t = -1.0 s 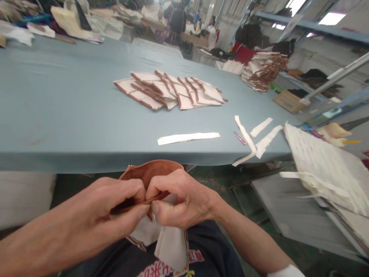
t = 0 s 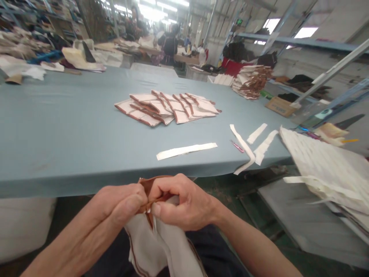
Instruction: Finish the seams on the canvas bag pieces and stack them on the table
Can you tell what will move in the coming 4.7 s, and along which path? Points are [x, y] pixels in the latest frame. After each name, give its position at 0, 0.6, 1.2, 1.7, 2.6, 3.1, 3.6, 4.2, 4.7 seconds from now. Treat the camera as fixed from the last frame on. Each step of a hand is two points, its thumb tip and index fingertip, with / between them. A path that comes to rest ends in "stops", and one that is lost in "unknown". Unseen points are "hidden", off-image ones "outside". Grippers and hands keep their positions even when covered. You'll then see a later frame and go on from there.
cream canvas bag piece with brown trim: [157, 235] [160, 231] [169, 240] [159, 243] [141, 231] [165, 229] [172, 223] [163, 231] [162, 236]
left hand: [137, 197]/[135, 219] [159, 197]/[138, 222] [158, 206]/[137, 231] unknown
right hand: [152, 214]/[159, 212] [155, 209]/[163, 207] [154, 212]/[168, 210] [138, 251]/[154, 216] [162, 186]/[169, 196] [165, 211]/[175, 200] [157, 203]/[169, 196] [156, 209]/[166, 203] [154, 209]/[162, 202]

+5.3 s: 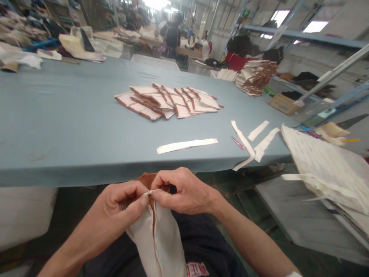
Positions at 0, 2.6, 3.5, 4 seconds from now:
cream canvas bag piece with brown trim: [157, 229] [158, 214] [153, 222] [155, 219]
pink thread snips: [238, 143] [236, 134] [162, 201] [167, 199]
left hand: [150, 195]/[144, 213] [156, 198]/[151, 211] [155, 200]/[154, 210] [157, 195]/[154, 208]
right hand: [151, 195]/[156, 198] [232, 132]/[232, 141] [165, 205]/[168, 214] [165, 199]/[169, 209]

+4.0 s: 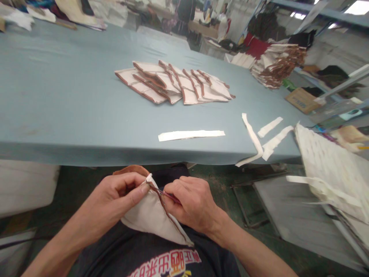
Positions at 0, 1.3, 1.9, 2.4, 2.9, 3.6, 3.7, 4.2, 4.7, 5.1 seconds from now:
cream canvas bag piece with brown trim: [150, 211] [153, 205] [161, 195] [163, 195] [165, 195] [150, 214] [151, 217] [149, 217] [155, 214] [159, 212]
pink thread snips: [165, 195] [164, 186] [184, 146] [236, 140] [234, 133] stops
left hand: [154, 186]/[150, 199] [157, 183]/[153, 199] [171, 195]/[167, 209] unknown
right hand: [163, 190]/[166, 201] [162, 185]/[163, 194] [173, 155]/[176, 162] [231, 137]/[233, 137] [235, 129]/[238, 129] [150, 194]/[144, 194] [150, 194]/[149, 196] [150, 200]/[154, 199] [159, 194]/[160, 199] [161, 193]/[161, 197]

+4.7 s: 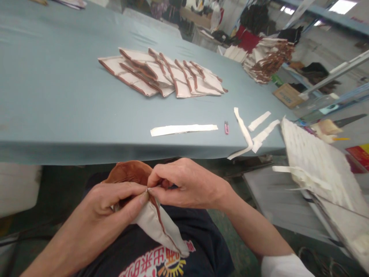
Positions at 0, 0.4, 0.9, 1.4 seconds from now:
left hand: [151, 193]/[148, 213] [153, 190]/[153, 205] [151, 194]/[147, 215] [146, 191]/[143, 207]

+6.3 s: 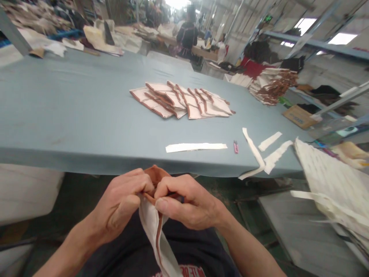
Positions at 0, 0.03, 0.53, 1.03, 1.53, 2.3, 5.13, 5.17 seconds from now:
cream canvas bag piece with brown trim: [155, 219] [156, 219] [165, 223] [166, 226] [163, 233] [151, 232] [28, 116] [40, 122]
right hand: [150, 208]/[165, 212] [150, 207]/[166, 211] [153, 207]/[171, 210] [156, 207]/[177, 217] [165, 215]/[172, 225] [157, 258]/[170, 246] [154, 197]/[158, 207] [154, 197]/[158, 207]

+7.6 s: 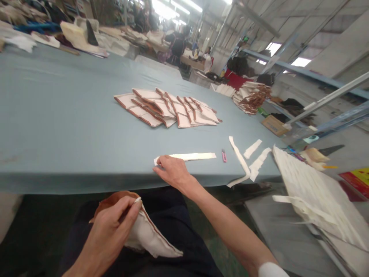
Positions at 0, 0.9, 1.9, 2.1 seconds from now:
cream canvas bag piece with brown trim: [141, 229] [140, 220] [154, 203] [156, 196]
left hand: [142, 202]/[139, 215] [143, 184]/[139, 192] [163, 165]/[161, 161] [169, 160]/[165, 159]
right hand: [157, 167]/[159, 166] [160, 162]/[161, 162] [171, 161]/[174, 164] [172, 161]/[175, 164]

